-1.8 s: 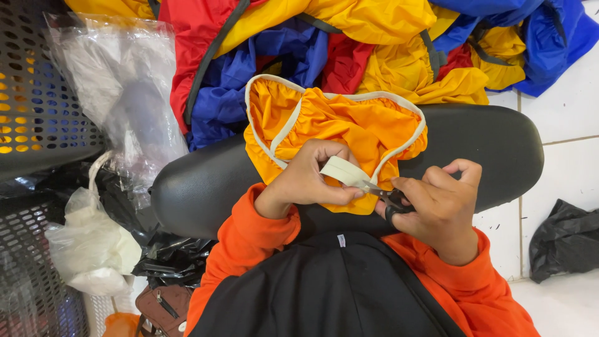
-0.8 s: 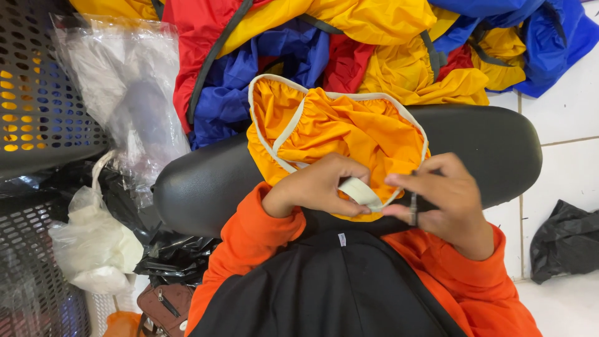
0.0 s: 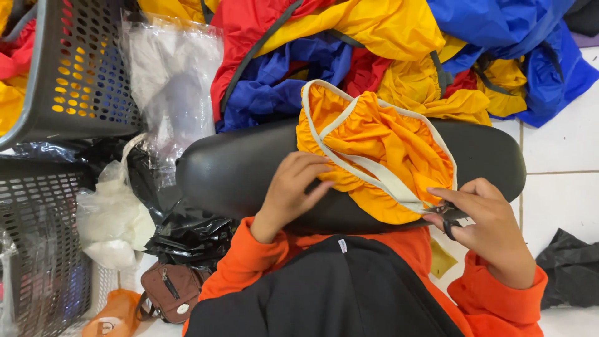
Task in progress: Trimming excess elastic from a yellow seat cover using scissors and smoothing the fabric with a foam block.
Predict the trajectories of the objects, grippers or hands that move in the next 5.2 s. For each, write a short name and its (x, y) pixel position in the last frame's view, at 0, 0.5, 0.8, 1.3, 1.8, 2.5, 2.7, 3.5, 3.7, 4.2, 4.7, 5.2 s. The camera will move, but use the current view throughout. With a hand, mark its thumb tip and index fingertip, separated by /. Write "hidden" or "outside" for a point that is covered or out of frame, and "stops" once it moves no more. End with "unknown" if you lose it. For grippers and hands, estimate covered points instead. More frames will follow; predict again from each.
yellow seat cover with white elastic trim: (376, 150) (379, 144) (382, 145) (366, 149) (363, 141) (369, 141) (365, 142) (361, 149) (360, 152) (357, 156) (368, 159) (384, 156)
black-handled scissors: (446, 213) (465, 209) (420, 203) (373, 174) (374, 174) (375, 172) (379, 182) (396, 170) (424, 150) (384, 125) (439, 152) (494, 148)
left hand: (329, 182)/(330, 167) (313, 136)/(313, 113) (322, 100)/(307, 70) (338, 163)/(339, 146) (331, 161)/(336, 147) (332, 161)/(336, 148) (335, 171)/(343, 134) (326, 144)/(333, 98) (323, 130)/(333, 105) (329, 138)/(341, 129) (333, 149)/(344, 146) (318, 145)/(330, 117)
right hand: (429, 225)/(433, 192) (433, 225)/(456, 185) (389, 218)/(414, 185) (361, 170)/(384, 156) (365, 171)/(388, 163) (377, 166)/(387, 164) (348, 188)/(388, 162) (366, 175)/(396, 150) (391, 139)/(419, 124) (370, 122)/(384, 95) (410, 172)/(417, 152) (478, 163)/(488, 141)

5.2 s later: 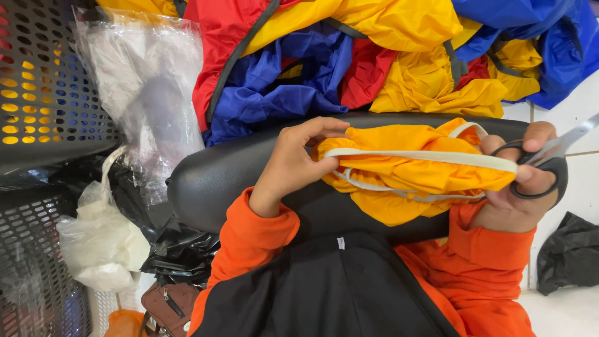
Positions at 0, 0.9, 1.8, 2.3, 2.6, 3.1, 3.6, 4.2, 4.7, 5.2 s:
yellow seat cover with white elastic trim: (410, 170) (441, 176) (395, 167) (394, 165) (395, 166) (402, 170) (424, 160) (417, 155) (392, 153) (415, 96)
black-handled scissors: (543, 159) (592, 180) (416, 196) (411, 195) (414, 196) (496, 202) (496, 238) (446, 211) stops
left hand: (333, 159)/(346, 127) (327, 167)/(332, 167) (337, 167)/(339, 174) (338, 171)/(338, 179) (338, 169)/(335, 175) (345, 171)/(337, 163) (378, 146)/(366, 143) (338, 180)/(356, 169) (314, 171)/(321, 149) (180, 131)/(198, 127)
right hand: (522, 175)/(534, 150) (588, 169)/(593, 154) (396, 224)/(419, 182) (397, 222)/(415, 182) (398, 213)/(417, 185) (460, 219)/(500, 183) (484, 237)/(501, 251) (472, 229)/(481, 224) (433, 151)/(469, 93) (588, 112)/outside

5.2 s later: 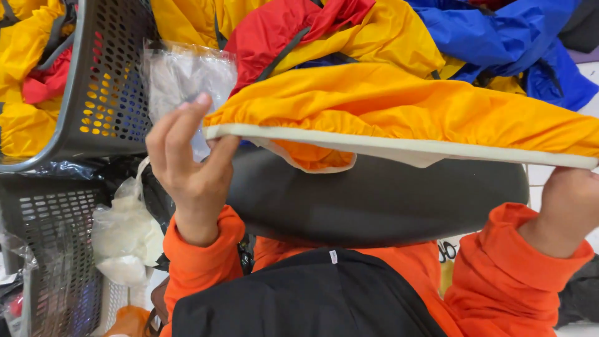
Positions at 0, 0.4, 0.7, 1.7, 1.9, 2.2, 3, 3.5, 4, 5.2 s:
yellow seat cover with white elastic trim: (393, 114) (412, 143) (333, 178) (265, 224) (293, 221) (352, 193) (320, 199) (294, 193) (309, 183) (358, 197)
left hand: (216, 126)/(230, 121) (284, 141)/(277, 98) (329, 173)/(286, 147) (253, 185)/(255, 171) (237, 200)/(244, 188) (231, 212)/(244, 205) (219, 207)/(229, 197) (174, 171)/(178, 161) (174, 175)/(183, 165) (307, 158)/(302, 130)
right hand: (541, 141)/(585, 125) (555, 170)/(586, 161) (371, 312)/(346, 281) (389, 195)/(387, 184) (437, 193)/(439, 185) (477, 181)/(484, 174) (424, 195)/(417, 185) (437, 184)/(427, 155) (477, 175)/(475, 146) (535, 201)/(546, 191)

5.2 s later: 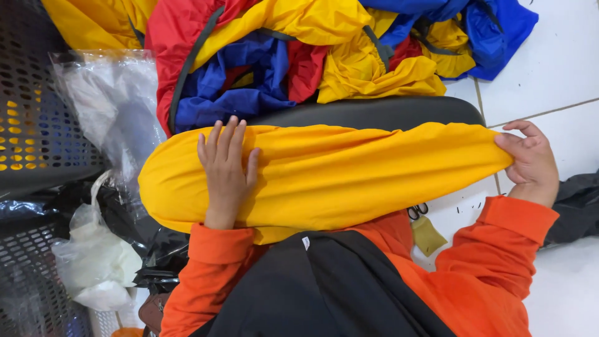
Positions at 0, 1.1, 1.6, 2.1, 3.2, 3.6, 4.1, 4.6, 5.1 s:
yellow seat cover with white elastic trim: (323, 176) (317, 173) (327, 179) (332, 179) (275, 182) (310, 173) (287, 163) (313, 161) (294, 162)
pale yellow foam block: (427, 236) (427, 236) (427, 236) (427, 236) (427, 236) (427, 236) (427, 236) (451, 220) (375, 175)
left hand: (257, 150)/(243, 123) (368, 102)/(329, 111) (419, 137)/(389, 114) (446, 126)/(425, 130) (433, 120)/(416, 104) (395, 114)/(408, 100) (89, 159)/(115, 160) (125, 194)/(144, 191) (303, 218)/(308, 197)
right hand: (500, 139)/(509, 127) (485, 128)/(484, 130) (485, 124)/(481, 129) (493, 127)/(492, 137) (477, 148)/(463, 152) (484, 147)/(464, 152) (428, 229)/(435, 221) (451, 214)/(458, 208) (378, 180)/(403, 143)

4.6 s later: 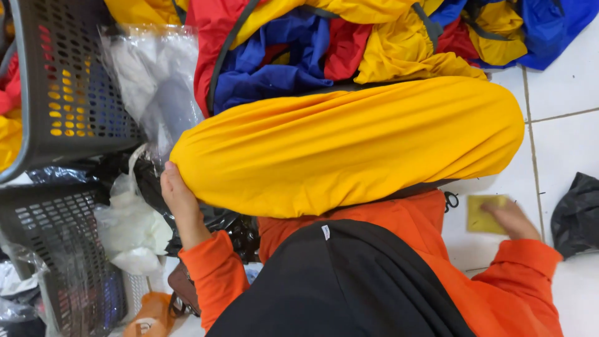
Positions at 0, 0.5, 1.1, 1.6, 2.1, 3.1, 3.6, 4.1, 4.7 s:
yellow seat cover with white elastic trim: (346, 145) (330, 145) stops
pale yellow foam block: (487, 214) (434, 158) (522, 130) (449, 119) (206, 145) (300, 116) (527, 109) (298, 99) (255, 85)
left hand: (167, 167)/(183, 165) (335, 201)/(342, 180) (332, 210)/(336, 204) (289, 180)/(272, 161) (271, 162)/(266, 165) (262, 157)/(248, 153) (267, 139)/(259, 139) (268, 150)/(262, 156) (266, 150)/(259, 144)
right hand: (485, 208)/(493, 203) (420, 166)/(453, 129) (520, 131)/(559, 121) (453, 121)/(482, 88) (211, 153)/(199, 118) (317, 112)/(329, 70) (528, 103)/(545, 118) (301, 107)/(310, 81) (264, 86)/(251, 59)

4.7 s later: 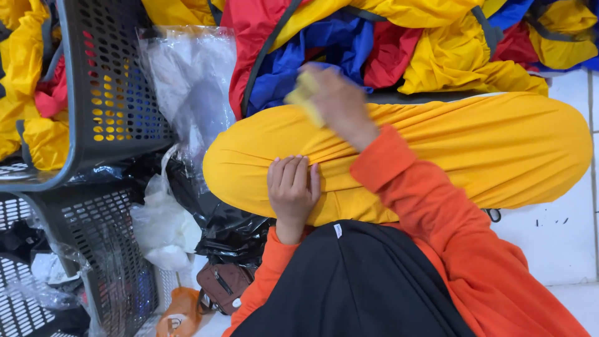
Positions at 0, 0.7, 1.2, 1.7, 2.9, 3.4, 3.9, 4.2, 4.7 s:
pale yellow foam block: (308, 97) (547, 126) (378, 191) (499, 180) hidden (331, 166) (507, 128) (306, 182) (510, 96)
left hand: (314, 164)/(307, 158) (318, 169)/(310, 159) (330, 187)/(322, 170) (325, 183)/(324, 184) (183, 203)/(194, 196) (204, 197)/(221, 183) (188, 201)/(192, 187) (280, 187)/(245, 188) (335, 211)/(314, 186)
right hand: (312, 98)/(303, 71) (542, 126)/(582, 103) (381, 198)/(384, 175) (493, 184)/(529, 161) unknown

